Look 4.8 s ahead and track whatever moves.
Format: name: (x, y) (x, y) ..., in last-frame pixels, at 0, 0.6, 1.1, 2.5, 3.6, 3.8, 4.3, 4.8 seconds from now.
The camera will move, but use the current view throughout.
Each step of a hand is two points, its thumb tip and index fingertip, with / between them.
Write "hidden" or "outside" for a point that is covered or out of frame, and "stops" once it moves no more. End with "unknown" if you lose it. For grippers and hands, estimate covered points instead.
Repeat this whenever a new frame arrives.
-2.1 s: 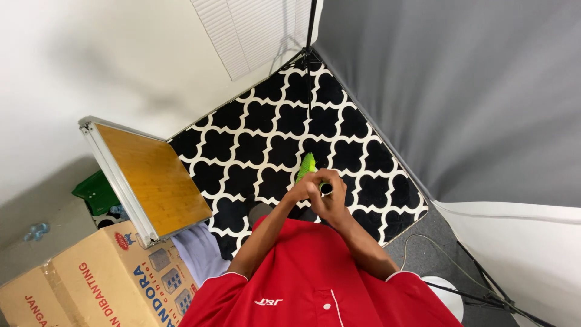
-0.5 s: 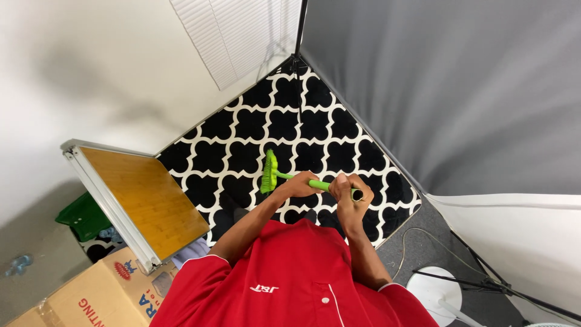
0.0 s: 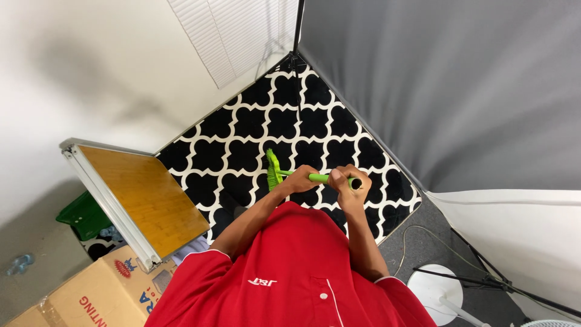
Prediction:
green broom: (300, 175) (283, 177) (284, 172) (281, 160) (307, 173) (291, 169) (308, 178) (313, 175)
left hand: (321, 182)/(315, 182) (300, 188)/(296, 186) (304, 171)/(293, 175) (304, 168)/(294, 168) (323, 179)/(314, 179) (310, 176)/(301, 177) (329, 184)/(321, 183) (331, 181)/(323, 180)
right hand: (336, 171)/(336, 183) (304, 179)/(304, 188) (307, 177)/(313, 184) (358, 171)/(340, 177) (373, 189)/(352, 191) (360, 185)/(344, 190) (374, 187)/(365, 196) (385, 190)/(365, 188)

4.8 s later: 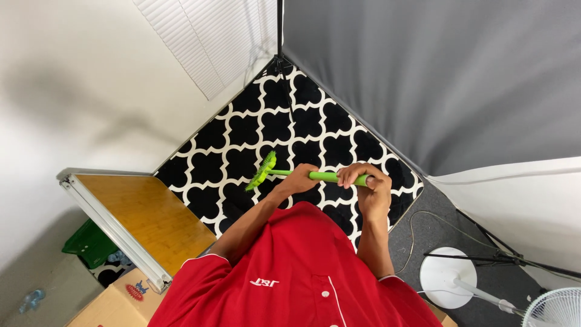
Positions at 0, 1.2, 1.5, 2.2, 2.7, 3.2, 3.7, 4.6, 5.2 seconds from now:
green broom: (301, 174) (308, 174) (263, 171) (315, 180) (275, 175) (290, 179) (311, 173) (339, 167) (285, 163)
left hand: (322, 178)/(315, 178) (329, 178)/(318, 177) (288, 175)/(279, 175) (338, 188)/(328, 186) (301, 179)/(295, 178) (316, 185)/(310, 183) (333, 183)/(328, 179) (361, 167)/(354, 168) (306, 163)/(299, 164)
right hand: (369, 181)/(350, 181) (376, 180)/(372, 188) (330, 170)/(326, 178) (372, 184)/(367, 193) (352, 172)/(346, 176) (357, 176)/(349, 180) (372, 181)/(357, 194) (406, 150)/(396, 161) (360, 153)/(351, 162)

